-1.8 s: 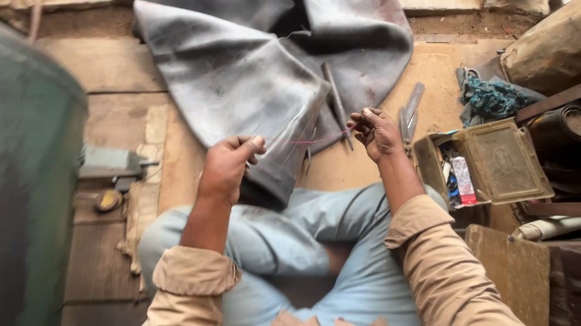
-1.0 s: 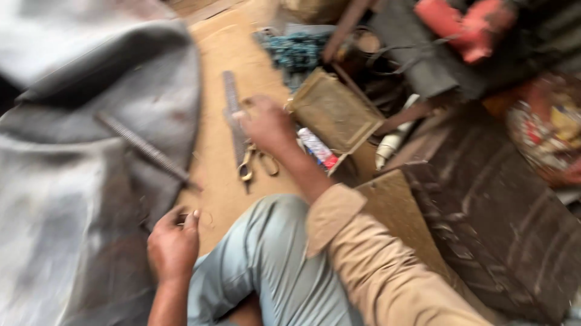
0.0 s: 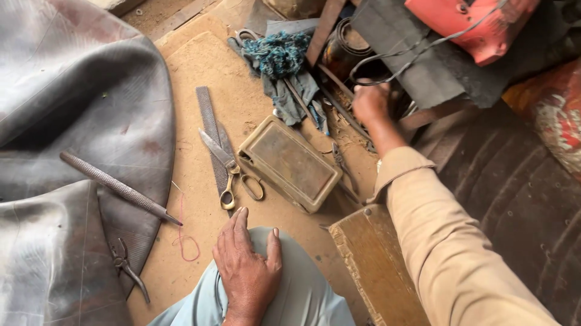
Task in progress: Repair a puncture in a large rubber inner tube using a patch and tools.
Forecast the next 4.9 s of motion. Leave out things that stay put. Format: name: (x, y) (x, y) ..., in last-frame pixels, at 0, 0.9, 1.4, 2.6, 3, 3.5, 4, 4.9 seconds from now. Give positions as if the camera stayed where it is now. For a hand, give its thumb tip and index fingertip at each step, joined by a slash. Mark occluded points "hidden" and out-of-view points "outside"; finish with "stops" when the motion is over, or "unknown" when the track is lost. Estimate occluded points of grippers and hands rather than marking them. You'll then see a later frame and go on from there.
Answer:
small rectangular metal tray: hidden hidden (324, 110) (159, 255) (159, 252) (159, 259) (157, 261) (163, 253)
dark flat strip: hidden hidden hidden (146, 253) (202, 191) hidden hidden hidden
small dark ring: hidden hidden hidden (172, 261) (167, 254) (169, 263) (163, 272) (232, 180)
left hand: (272, 235)/(241, 210) (268, 224)/(242, 202) (258, 231)/(234, 216) (166, 282)/(177, 276) (167, 280)/(177, 280) (164, 287)/(176, 284) (162, 289)/(173, 286) (168, 283)/(178, 280)
right hand: (358, 87)/(356, 78) (391, 66)/(394, 72) (332, 113)/(340, 123) (149, 249)/(160, 245) (207, 188)/(210, 180) (260, 177)/(266, 162) (160, 268)/(165, 253) (234, 177)/(234, 165)

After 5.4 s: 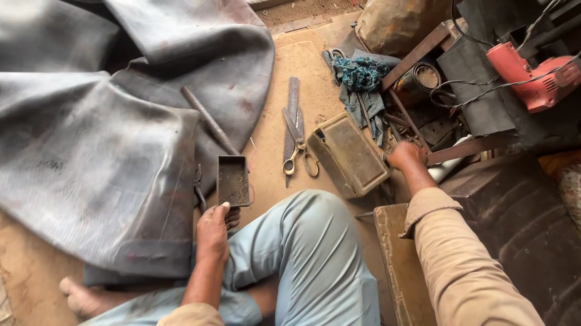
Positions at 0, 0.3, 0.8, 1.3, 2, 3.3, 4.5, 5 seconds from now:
small rectangular metal tray: (232, 181) (234, 183) (233, 176) (222, 172) (217, 165) (153, 173) (57, 132) (160, 175)
teal yarn wad: (360, 72) (360, 72) (359, 74) (371, 75) (249, 144) (214, 218) (253, 170) (188, 163)
left hand: (226, 205)/(232, 207) (226, 205)/(233, 207) (250, 192)/(208, 181) (238, 186)/(204, 184) (243, 183)/(215, 183) (174, 189)/(122, 196) (21, 122)/(46, 126) (156, 181)/(140, 208)
right hand: (392, 155)/(395, 149) (366, 112)/(366, 102) (350, 89)/(363, 80) (391, 84)/(386, 76) (252, 156)/(237, 159) (225, 220)/(208, 209) (267, 165)/(256, 160) (185, 161)/(178, 154)

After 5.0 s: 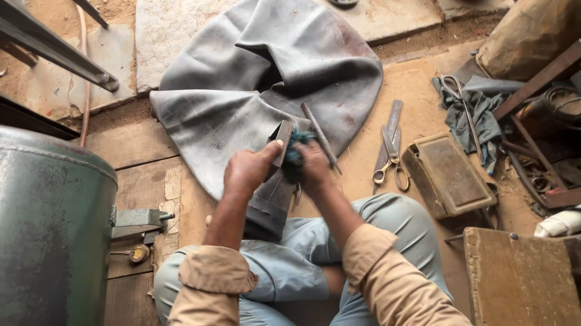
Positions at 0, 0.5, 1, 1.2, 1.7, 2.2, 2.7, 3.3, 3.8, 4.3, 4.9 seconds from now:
small rectangular metal tray: (281, 145) (261, 162) (254, 174) (247, 179) (260, 179) (255, 178) (257, 188) (285, 191) (291, 190) (254, 191) (248, 191)
teal yarn wad: (298, 151) (412, 131) (432, 143) (405, 146) (372, 163) stops
large gray rubber inner tube: (265, 100) (265, 100) (265, 100) (265, 100) (265, 100) (265, 100) (265, 100) (265, 100) (258, 121) stops
left hand: (278, 146)/(264, 167) (272, 175)/(242, 176) (268, 190)/(239, 174) (261, 192)/(231, 181) (272, 192)/(243, 182) (268, 191)/(238, 184) (272, 203)/(241, 196) (304, 221)/(267, 198) (224, 206)/(248, 205) (223, 197)/(241, 188) (219, 191)/(231, 183)
right hand: (297, 142)/(294, 138) (405, 133)/(414, 134) (417, 146)/(443, 117) (413, 127)/(411, 125) (445, 129)/(429, 138) (519, 70)/(460, 72) (273, 186)/(276, 188) (278, 197)/(295, 183) (283, 198)/(305, 166) (249, 201)/(262, 169) (242, 203)/(259, 171)

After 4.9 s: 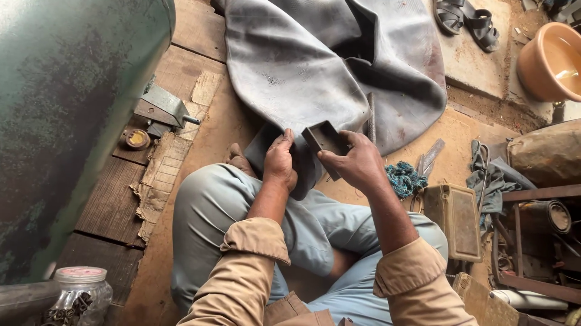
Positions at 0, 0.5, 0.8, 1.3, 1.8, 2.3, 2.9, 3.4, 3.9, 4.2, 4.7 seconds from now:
small rectangular metal tray: (327, 148) (315, 150) (312, 149) (316, 155) (309, 147) (305, 147) (300, 162) (315, 157) (316, 152) (318, 152) (322, 148)
large gray rubber inner tube: (331, 80) (332, 83) (334, 78) (345, 79) (351, 81) (354, 85) (339, 88) stops
left hand: (286, 129)/(299, 128) (284, 123)/(306, 131) (308, 136)/(303, 137) (305, 139)/(302, 133) (295, 132)/(302, 129) (291, 132)/(297, 129) (289, 150)/(287, 149) (278, 138)/(294, 145) (274, 141)/(286, 149) (304, 171)/(299, 160) (312, 180)/(305, 156)
right hand: (321, 156)/(344, 134) (310, 156)/(329, 135) (310, 157)/(324, 139) (334, 150)/(343, 139) (302, 195)/(322, 186) (327, 202)/(341, 201) (324, 194)/(349, 169) (324, 176)/(342, 149) (333, 171)/(338, 149) (336, 170)/(339, 150) (345, 166)/(340, 147)

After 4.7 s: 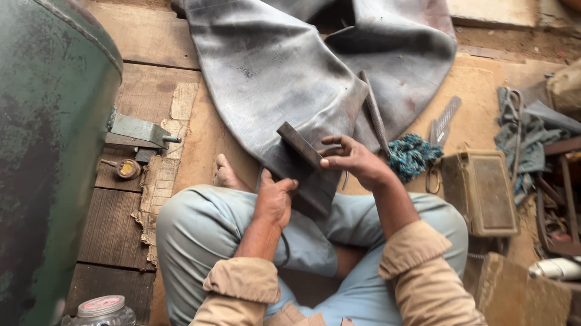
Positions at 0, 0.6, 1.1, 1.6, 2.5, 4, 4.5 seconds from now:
small rectangular metal tray: (300, 147) (298, 148) (294, 152) (288, 155) (292, 151) (289, 164) (291, 166)
large gray rubber inner tube: (313, 77) (311, 79) (308, 80) (312, 84) (306, 76) (321, 83) (328, 82)
left hand: (296, 183)/(286, 159) (265, 152)/(282, 150) (248, 146)/(278, 144) (258, 146)/(275, 146) (253, 146)/(266, 140) (261, 150)/(261, 149) (261, 149)/(261, 147)
right hand: (326, 164)/(323, 141) (321, 163)/(317, 142) (309, 177)/(309, 147) (295, 183)/(306, 145) (309, 174)/(308, 148) (335, 182)/(343, 157) (299, 201)/(326, 160)

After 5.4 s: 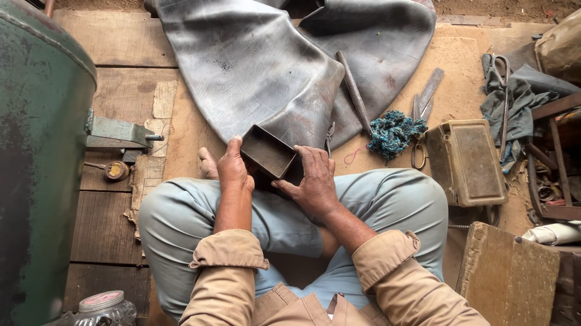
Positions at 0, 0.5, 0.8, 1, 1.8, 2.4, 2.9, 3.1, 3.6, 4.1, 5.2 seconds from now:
small rectangular metal tray: (268, 152) (268, 152) (267, 151) (267, 151) (266, 146) (301, 115) (353, 92) (361, 93) (437, 106) (475, 158) (481, 157)
large gray rubber inner tube: (292, 63) (293, 61) (291, 61) (292, 62) (287, 71) (288, 72) (288, 69) (289, 69) (281, 57) (277, 53) (271, 64)
left hand: (238, 139)/(202, 151) (240, 139)/(226, 147) (237, 139)/(205, 149) (234, 137)/(206, 148) (268, 172)/(258, 149) (269, 172)/(259, 150) (268, 172)/(258, 150) (268, 172)/(260, 151) (267, 174)/(258, 153) (270, 174)/(260, 158) (269, 172)/(257, 146)
right hand: (276, 185)/(299, 145) (274, 186)/(299, 142) (275, 185)/(297, 143) (278, 183)/(296, 145) (279, 177)/(292, 144) (320, 143)/(318, 128) (361, 119)/(362, 117) (368, 117)/(368, 120) (434, 127)/(440, 125) (461, 181)/(506, 176) (400, 135)/(395, 127)

